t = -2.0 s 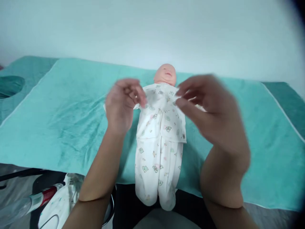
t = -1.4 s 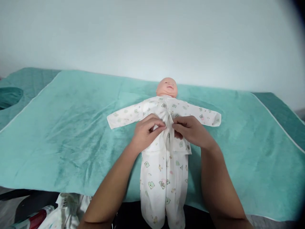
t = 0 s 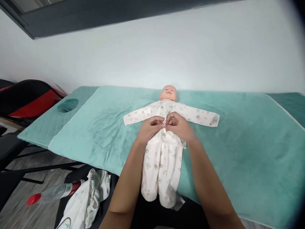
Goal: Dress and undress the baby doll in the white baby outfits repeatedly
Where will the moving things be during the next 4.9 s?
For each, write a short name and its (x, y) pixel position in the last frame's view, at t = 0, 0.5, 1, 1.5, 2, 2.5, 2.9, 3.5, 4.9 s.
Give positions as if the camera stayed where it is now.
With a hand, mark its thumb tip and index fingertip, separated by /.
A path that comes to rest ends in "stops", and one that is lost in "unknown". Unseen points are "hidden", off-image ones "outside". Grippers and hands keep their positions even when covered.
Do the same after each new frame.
white patterned baby shirt: (167, 117) (167, 117) (166, 117) (166, 118) (165, 122) (165, 122) (165, 122) (163, 119) (182, 126)
white patterned baby pants: (161, 170) (161, 170) (161, 170) (161, 170) (162, 166) (162, 163) (162, 169) (162, 164) (165, 157)
left hand: (166, 124)/(165, 122) (165, 125)/(164, 121) (163, 126)/(161, 123) (159, 128)/(162, 126) (146, 149)/(148, 148) (147, 198)/(155, 192) (143, 208)/(149, 206) (152, 121)/(154, 121) unknown
right hand: (165, 126)/(168, 122) (166, 124)/(168, 121) (166, 124)/(165, 121) (170, 122)/(170, 123) (178, 155)/(177, 157) (170, 210)/(162, 206) (172, 215)/(164, 215) (180, 119)/(178, 123) (195, 129)/(191, 131)

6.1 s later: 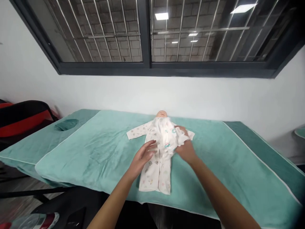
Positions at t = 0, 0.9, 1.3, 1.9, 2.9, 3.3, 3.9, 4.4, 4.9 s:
white patterned baby shirt: (151, 131) (160, 131) (159, 134) stops
crumpled white outfit with teal prints: (169, 137) (202, 153) stops
left hand: (152, 152)/(153, 142) (157, 121)/(159, 119) (156, 123)/(159, 121) (156, 122)/(159, 119) (155, 127)/(161, 124) (156, 127)/(161, 125) (156, 127)/(161, 125) (157, 133)/(159, 132) (159, 133)/(160, 134)
right hand: (171, 140)/(174, 128) (164, 125)/(165, 126) (159, 123)/(161, 124) (161, 120)/(162, 122) (158, 127)/(160, 129) (162, 127)/(163, 129) (163, 125)/(163, 127) (157, 130)/(162, 134) (161, 134)/(163, 137)

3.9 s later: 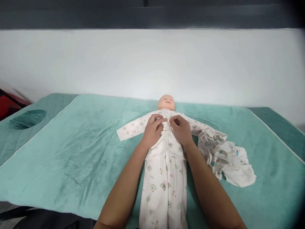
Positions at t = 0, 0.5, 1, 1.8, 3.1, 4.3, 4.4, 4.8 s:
baby doll: (166, 104) (166, 104) (166, 104) (166, 104) (166, 104) (168, 104) (171, 103) (174, 103)
white patterned baby shirt: (166, 134) (165, 134) (166, 136) (168, 135) (167, 125) (145, 136) stops
left hand: (161, 125)/(169, 120) (164, 135)/(168, 135) (168, 135)/(169, 136) (167, 133)/(170, 135) (121, 124)/(123, 123) (138, 118)/(142, 116) (136, 120)/(141, 117) (135, 128)/(140, 117)
right hand: (172, 121)/(171, 123) (164, 131)/(172, 137) (171, 138)/(174, 143) (171, 136)/(172, 138) (207, 138)/(211, 133) (147, 123)/(148, 120) (150, 121)/(151, 117) (153, 118)/(154, 113)

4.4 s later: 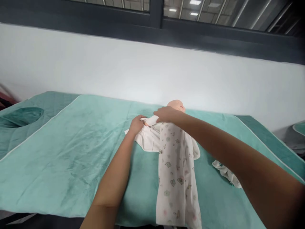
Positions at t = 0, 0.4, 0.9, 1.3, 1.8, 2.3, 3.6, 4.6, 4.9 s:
baby doll: (176, 107) (179, 107) (180, 106) (175, 109) (177, 112) (177, 110) (160, 105) (164, 116) (164, 116)
white patterned baby shirt: (151, 138) (151, 138) (151, 139) (148, 138) (148, 138) (190, 133) (186, 136) (194, 135) (194, 135)
white patterned baby pants: (177, 175) (177, 175) (177, 175) (177, 175) (177, 175) (177, 175) (177, 175) (175, 171) (172, 165)
left hand: (143, 122)/(147, 119) (142, 129)/(146, 119) (143, 130)/(148, 127) (137, 126)/(141, 118) (140, 130)/(139, 123) (190, 125)/(189, 120) (180, 117)/(181, 114) (155, 124)/(156, 122) (154, 122)/(154, 122)
right hand: (158, 122)/(158, 119) (161, 120)/(160, 116) (162, 118)/(162, 115) (155, 123)/(155, 119) (189, 126)/(183, 120) (199, 129)/(202, 127) (210, 128)/(210, 129) (183, 130)/(183, 123) (179, 123)/(180, 118)

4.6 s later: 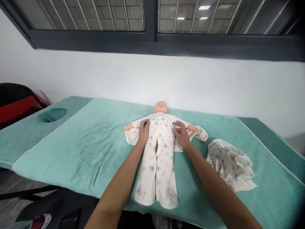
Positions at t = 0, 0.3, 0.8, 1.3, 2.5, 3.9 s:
white patterned baby pants: (158, 160) (156, 157) (157, 160) (158, 165) (162, 167) (167, 187)
left hand: (149, 122)/(150, 120) (148, 121)/(149, 121) (145, 121)/(146, 128) (150, 142)/(152, 127) (150, 152)/(148, 146) (158, 194)/(155, 175)
right hand: (174, 128)/(176, 122) (170, 122)/(172, 118) (171, 122)/(175, 129) (171, 138)/(173, 130) (175, 143)/(176, 145) (178, 176)/(180, 170)

